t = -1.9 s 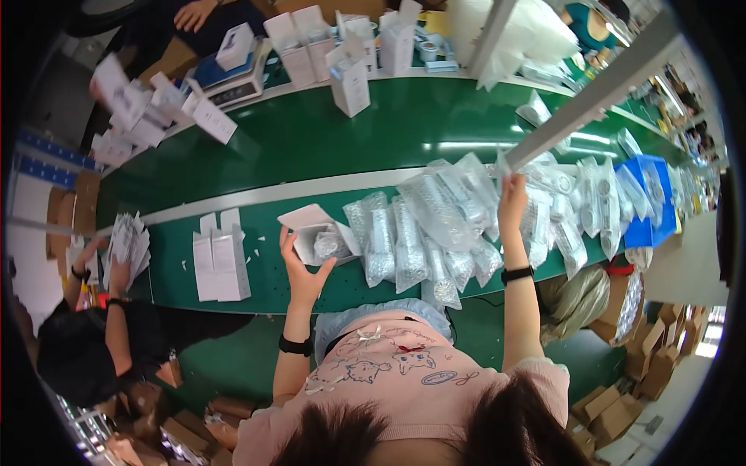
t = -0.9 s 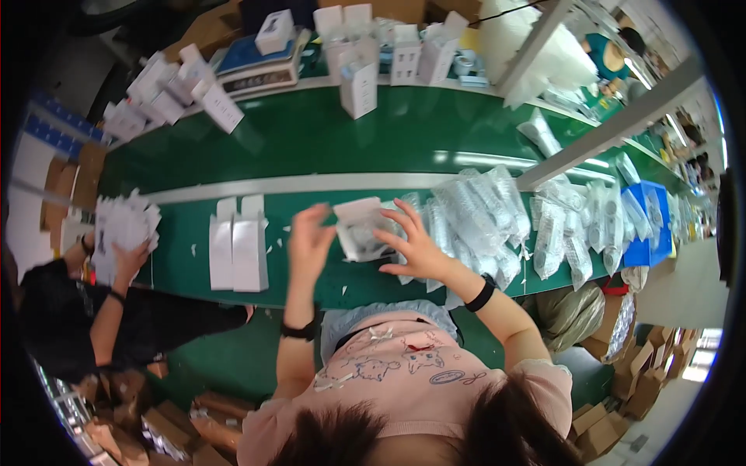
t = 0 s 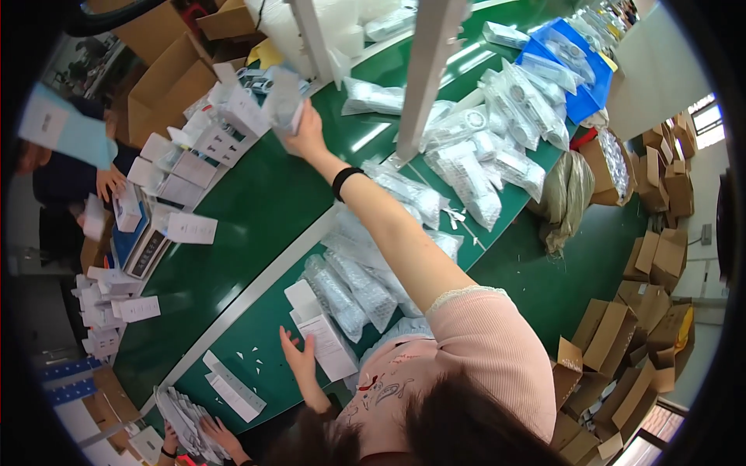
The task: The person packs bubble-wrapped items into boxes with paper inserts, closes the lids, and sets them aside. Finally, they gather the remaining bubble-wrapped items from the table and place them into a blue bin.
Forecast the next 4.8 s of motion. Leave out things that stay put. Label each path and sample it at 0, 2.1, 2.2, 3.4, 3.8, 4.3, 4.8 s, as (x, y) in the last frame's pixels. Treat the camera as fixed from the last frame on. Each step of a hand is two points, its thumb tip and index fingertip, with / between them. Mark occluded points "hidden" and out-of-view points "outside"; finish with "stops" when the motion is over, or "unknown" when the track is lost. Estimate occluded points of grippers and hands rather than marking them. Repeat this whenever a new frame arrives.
white product box: (286, 103) (230, 186) stops
white product box: (324, 338) (269, 338) (271, 343) (257, 377) (208, 311) (329, 100) (271, 152)
white product box: (235, 390) (235, 390) (235, 390) (235, 390) (235, 390) (259, 345) (299, 335)
small clear accessory bag: hidden (464, 181) (464, 181) (301, 316) hidden hidden hidden
left hand: (313, 339)/(284, 327) (285, 339)/(252, 358) (288, 339)/(255, 358) (281, 345)/(278, 350) (244, 369)/(221, 375) (289, 357)/(251, 353) (300, 326)/(269, 322)
right hand: (282, 141)/(302, 107) (487, 174)/(500, 171) (487, 173)/(498, 169) (306, 351)/(282, 344) (294, 269)/(281, 253) (358, 91)/(363, 76) (289, 220)/(275, 190)

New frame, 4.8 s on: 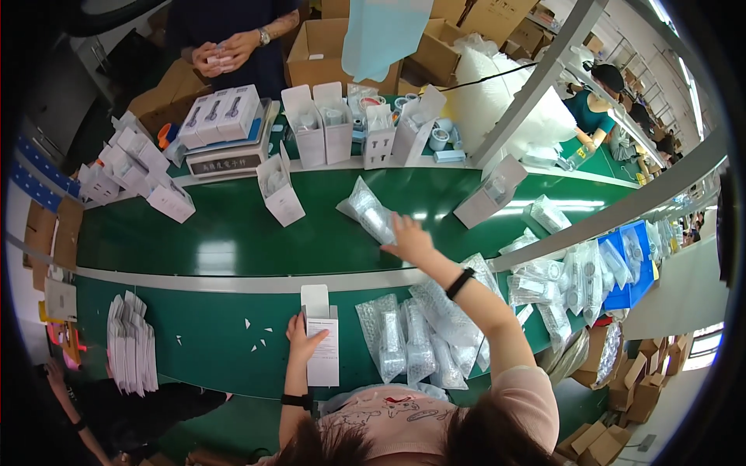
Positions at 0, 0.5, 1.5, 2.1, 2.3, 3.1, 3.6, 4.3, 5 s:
white product box: (321, 341) (324, 335) (392, 367) (331, 331) (339, 337) (326, 328) (327, 329) (412, 205) (413, 204)
small clear accessory bag: hidden hidden (530, 348) (509, 309) (525, 301) (333, 342) (331, 335) (412, 205) hidden
bubble-wrapped handheld fan: (369, 213) (378, 275) (490, 461) (355, 364) (364, 376) hidden hidden hidden hidden
bubble-wrapped handheld fan: (548, 216) (548, 216) (548, 216) (548, 216) (548, 216) (548, 216) (548, 216) (548, 216) (423, 247)
left hand: (325, 334)/(297, 311) (334, 344)/(298, 312) (380, 376)/(358, 359) (337, 342)/(301, 330) (341, 337)/(309, 320) (318, 325)/(312, 323) (316, 326)/(311, 325) (381, 191)/(375, 192) (371, 289)/(352, 265)
right hand: (390, 248)/(397, 216) (387, 242)/(388, 218) (401, 358)/(411, 339) (502, 312)/(512, 299) (519, 304)/(534, 293) (347, 351)/(340, 343) (345, 355)/(344, 344) (493, 260)/(499, 239) (473, 279)/(485, 243)

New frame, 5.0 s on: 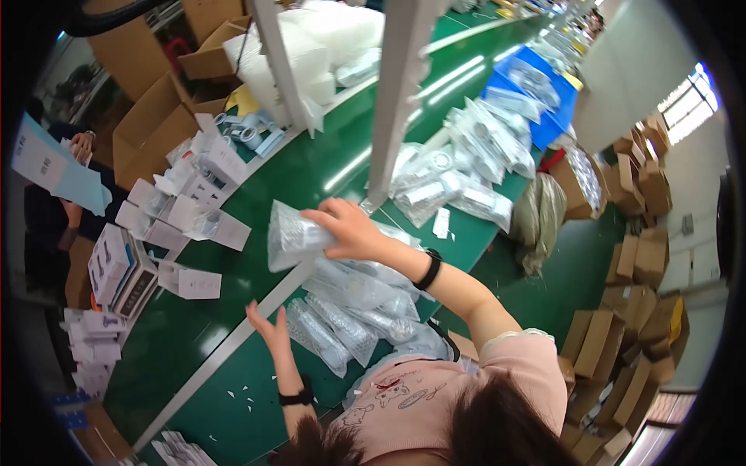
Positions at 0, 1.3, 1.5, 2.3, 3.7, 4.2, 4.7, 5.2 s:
bubble-wrapped handheld fan: (303, 236) (559, 188) (573, 175) (538, 87) hidden hidden hidden hidden
bunch of bubble-wrapped fans: (356, 303) (356, 303) (356, 303) (356, 303) (356, 303) (368, 278) (375, 280) (382, 278)
left hand: (281, 307)/(253, 300) (326, 331)/(307, 338) (412, 240)/(394, 239) (529, 153)/(523, 147) (369, 309)/(350, 331) (355, 324)/(328, 329) (357, 313)/(341, 325) (348, 328)/(349, 315)
right hand: (335, 245)/(312, 210) (542, 196)/(530, 194) (561, 184)/(549, 180) (521, 106)/(513, 88) (486, 210)/(459, 196) (386, 272)/(367, 263) (385, 239)/(379, 209) (397, 228)/(380, 214)

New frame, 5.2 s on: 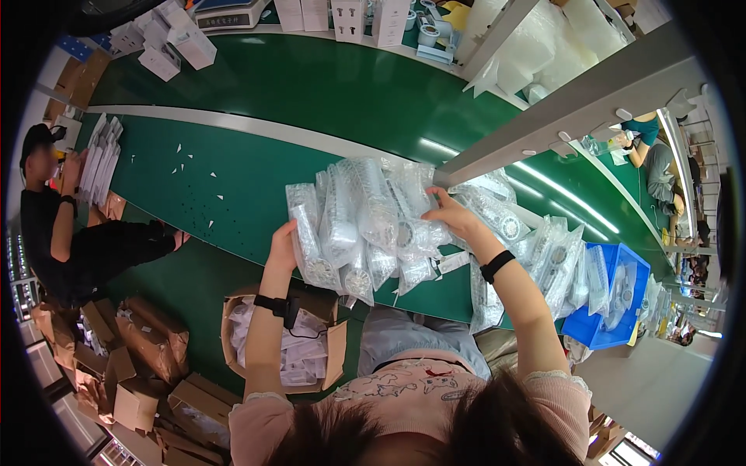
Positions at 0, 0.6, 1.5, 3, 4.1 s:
bunch of bubble-wrapped fans: (364, 227) (370, 232) (365, 234) (359, 270) (539, 325)
bubble-wrapped handheld fan: hidden hidden hidden (351, 215) (367, 223)
left hand: (294, 217)/(310, 213) (330, 217)/(341, 216) (331, 222)/(342, 224) (343, 249)/(355, 248) (550, 305)/(546, 305)
right hand: (421, 216)/(427, 193) (412, 215)/(414, 201) (390, 214)/(382, 206) (387, 257)/(385, 235) (571, 328)/(565, 299)

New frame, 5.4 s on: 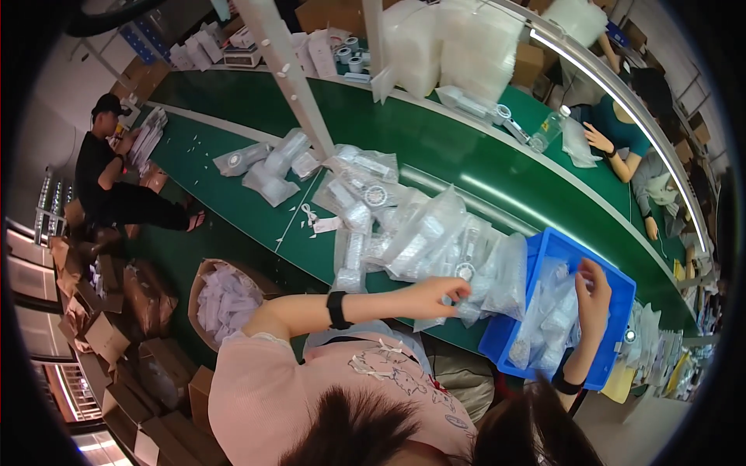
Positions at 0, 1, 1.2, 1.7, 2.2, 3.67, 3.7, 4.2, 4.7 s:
bubble-wrapped handheld fan: (242, 158) (233, 195) (250, 213) (254, 207) (273, 199) hidden hidden hidden hidden
bubble-wrapped handheld fan: (287, 153) (287, 153) (301, 161) (275, 199) (305, 219) hidden hidden hidden hidden
bubble-wrapped handheld fan: (270, 184) (270, 184) (270, 184) (290, 200) (316, 246) hidden hidden hidden hidden
small clear accessory bag: (307, 164) (307, 164) (307, 164) (307, 164) (307, 164) (307, 164) (307, 164) (309, 170) (323, 191)
left hand: (453, 312)/(467, 296) (242, 193)/(243, 188) (251, 208)/(259, 206) (256, 204)/(268, 201) (267, 200)/(286, 199) (371, 251)/(375, 231) (351, 235)/(352, 217) (312, 195)/(312, 176) (324, 204)/(326, 186)
right hand: (578, 285)/(585, 272) (280, 144)/(297, 125) (293, 159)/(309, 134) (271, 188)/(284, 179) (308, 225)/(329, 200) (579, 294)/(592, 287) (574, 298)/(588, 291) (392, 362)/(403, 360) (258, 408)/(267, 408)

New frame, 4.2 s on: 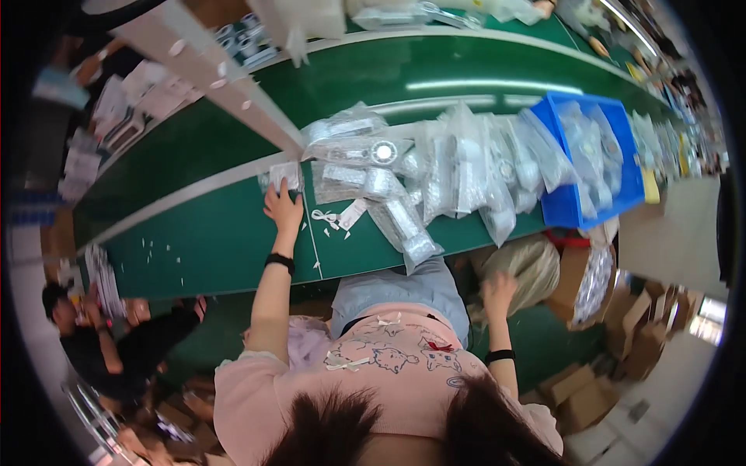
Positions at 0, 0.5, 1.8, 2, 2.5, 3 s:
small clear accessory bag: (282, 178) (320, 188) (312, 199) (312, 199) (312, 199) hidden
bubble-wrapped handheld fan: (407, 231) (407, 231) (476, 246) (520, 173) (505, 184) (505, 184)
bubble-wrapped handheld fan: (364, 151) (364, 151) (350, 147) (349, 127) (501, 156) (504, 162)
left hand: (301, 199)/(287, 181) (327, 199)/(316, 180) (340, 156)/(348, 136) (350, 134)/(353, 112) (493, 177)/(488, 159) (348, 142)/(342, 119)
right hand: (489, 287)/(495, 278) (402, 410)/(406, 404) (481, 261)/(487, 216) (518, 184)/(538, 160) (513, 179)/(520, 162) (363, 189)/(357, 169)

